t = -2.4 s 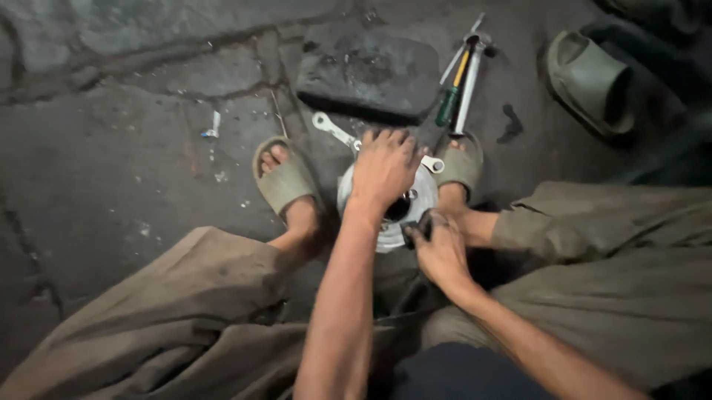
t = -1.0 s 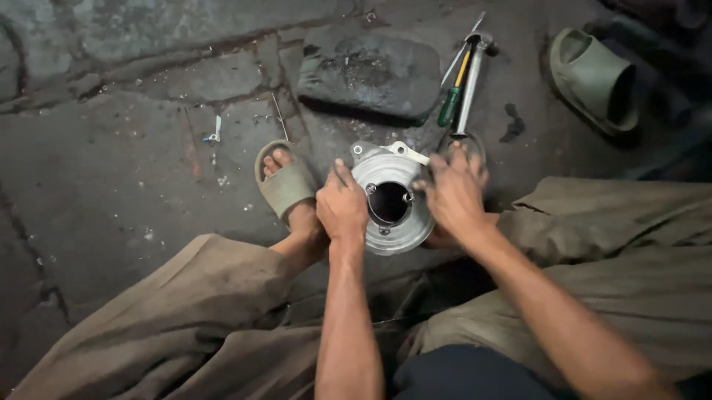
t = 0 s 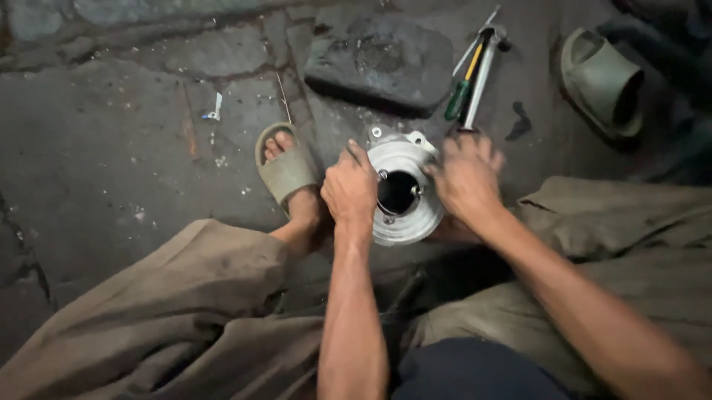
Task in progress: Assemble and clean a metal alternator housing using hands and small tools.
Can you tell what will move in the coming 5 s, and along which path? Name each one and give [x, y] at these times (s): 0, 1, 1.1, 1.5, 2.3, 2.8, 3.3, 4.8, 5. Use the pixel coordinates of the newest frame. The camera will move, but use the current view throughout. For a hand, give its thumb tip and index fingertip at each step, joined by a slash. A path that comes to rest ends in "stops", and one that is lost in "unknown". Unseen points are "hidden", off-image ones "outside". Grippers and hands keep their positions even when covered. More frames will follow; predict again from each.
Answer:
small dark piece of sandpaper: [434, 167] [396, 147] [411, 150] [405, 147] [394, 147] [400, 149] [409, 162] [384, 178] [380, 184]
left hand: [353, 141]/[356, 160] [361, 139]/[362, 151] [360, 137]/[362, 146] [360, 138]/[362, 138] [354, 134]/[364, 149] [354, 129]/[363, 152] [359, 128]/[361, 144] [361, 129]/[368, 144] [361, 129]/[367, 143]
right hand: [428, 169]/[445, 149] [392, 161]/[398, 134] [415, 165]/[417, 138] [403, 163]/[414, 135] [394, 154]/[399, 128] [393, 165]/[405, 135] [400, 163]/[414, 143] [391, 188]/[378, 159] [381, 197]/[375, 166]

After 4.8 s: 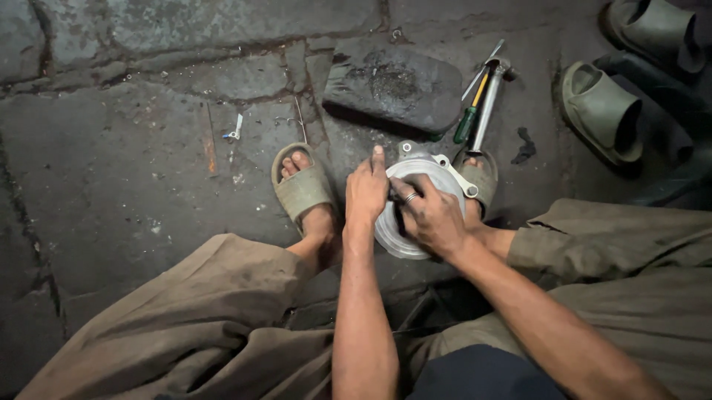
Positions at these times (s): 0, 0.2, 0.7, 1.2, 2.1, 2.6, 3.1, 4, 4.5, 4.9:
small dark piece of sandpaper: [397, 194] [395, 200] [392, 194] [392, 198] [391, 225] [396, 231] [393, 221] [393, 231] [385, 218] [383, 207]
left hand: [376, 148]/[381, 162] [376, 147]/[379, 161] [375, 146]/[375, 154] [371, 148]/[373, 167] [368, 145]/[367, 162] [375, 151]/[378, 175] [374, 151]/[373, 173] [373, 146]/[401, 153] [360, 148]/[403, 159] [360, 141]/[403, 154]
right hand: [404, 203]/[392, 176] [395, 212]/[391, 182] [404, 219]/[388, 191] [411, 214]/[390, 182] [411, 238]/[385, 223] [410, 227]/[385, 212] [412, 223]/[390, 204] [399, 229]/[380, 217] [401, 220]/[378, 202] [403, 231]/[373, 213]

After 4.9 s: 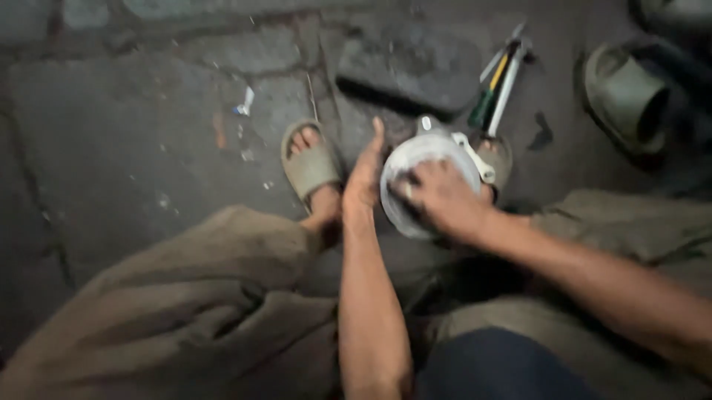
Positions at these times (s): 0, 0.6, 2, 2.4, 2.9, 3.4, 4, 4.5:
small dark piece of sandpaper: [400, 187] [402, 177] [422, 212] [423, 222] [405, 198] [413, 207] [397, 200] [407, 211]
left hand: [378, 119]/[421, 134] [376, 121]/[421, 135] [394, 129]/[414, 134] [423, 138]/[418, 139] [425, 138]/[427, 146] [421, 137]/[420, 155] [415, 137]/[422, 150] [411, 133]/[415, 145]
right hand: [420, 211]/[390, 192] [421, 207]/[400, 187] [414, 219]/[420, 195] [422, 232]/[424, 224] [411, 213]/[410, 192] [411, 215]/[416, 199] [410, 215]/[406, 196] [410, 217]/[410, 202]

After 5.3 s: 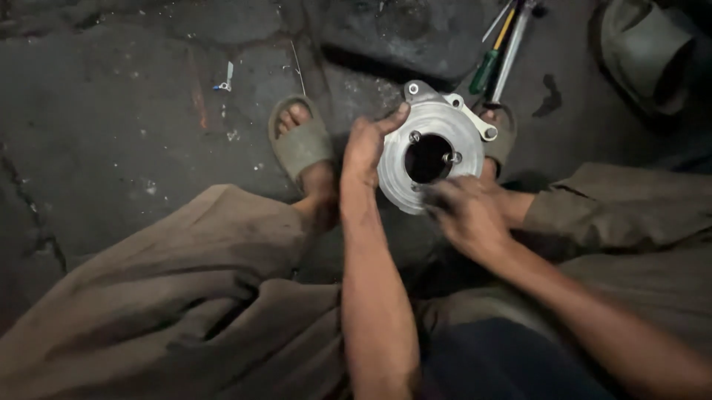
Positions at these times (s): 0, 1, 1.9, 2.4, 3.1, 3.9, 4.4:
round silver alternator housing: [429, 157] [437, 139] [414, 139] [442, 113] [436, 51] [440, 58] [442, 57]
small dark piece of sandpaper: [435, 200] [510, 139] [465, 145] [498, 120] [484, 92] [503, 53] [498, 57]
left hand: [406, 104]/[413, 116] [413, 121]/[406, 114] [390, 158]/[395, 152] [422, 123]/[420, 104] [425, 63]/[403, 48] [425, 66]/[368, 49] [427, 65]/[365, 47]
right hand: [437, 212]/[432, 182] [488, 143]/[507, 116] [449, 144]/[465, 140] [478, 121]/[493, 110] [465, 90]/[493, 75] [481, 56]/[506, 45] [476, 64]/[499, 62]

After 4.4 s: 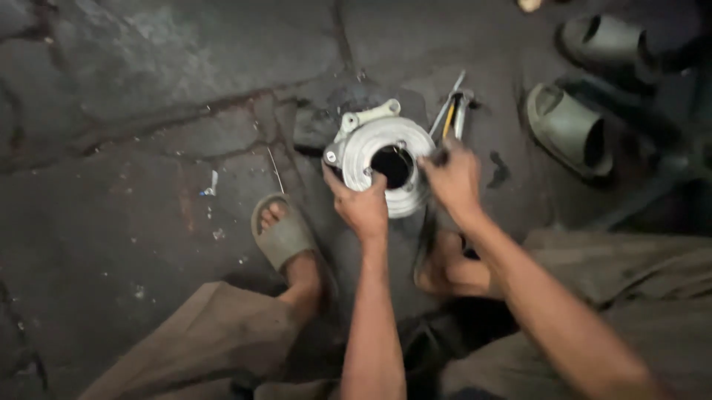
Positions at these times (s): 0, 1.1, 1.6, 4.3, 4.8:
small dark piece of sandpaper: [437, 158] [450, 144] [458, 143] [382, 136] [393, 154]
right hand: [420, 164]/[440, 161] [431, 142]/[450, 132] [435, 150]/[450, 136] [384, 131]/[381, 117] [411, 153]/[398, 131]

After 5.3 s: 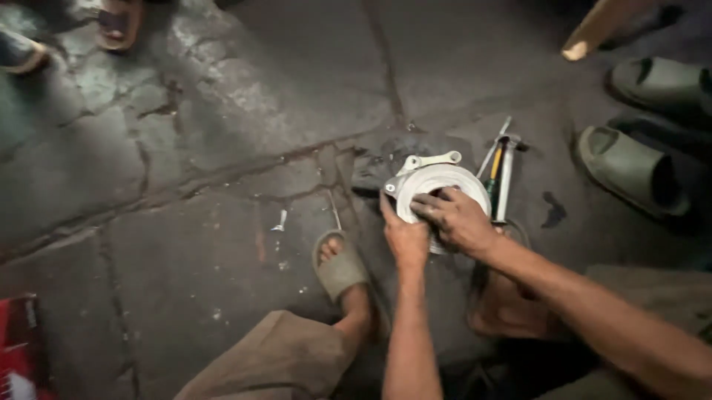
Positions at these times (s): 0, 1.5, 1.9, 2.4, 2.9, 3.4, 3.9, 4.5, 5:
round silver alternator housing: [439, 203] [419, 209] [424, 203] [435, 202] stops
small dark piece of sandpaper: [428, 202] [409, 193] [425, 190] [422, 197] [426, 195] [426, 179] [409, 180] [420, 195] [436, 195]
left hand: [422, 211]/[377, 190] [416, 214]/[368, 196] [412, 206]/[361, 192] [423, 196]/[411, 181] [419, 203]/[414, 187] [415, 201]/[397, 153] [407, 180]/[401, 172] [411, 186]/[398, 179] [428, 191]/[422, 186]
right hand: [440, 214]/[416, 191] [415, 201]/[399, 189] [430, 183]/[426, 175] [428, 192]/[425, 180] [429, 192]/[438, 183] [426, 173]/[433, 158] [417, 173]/[424, 153] [423, 189]/[423, 182] [437, 191]/[436, 188]

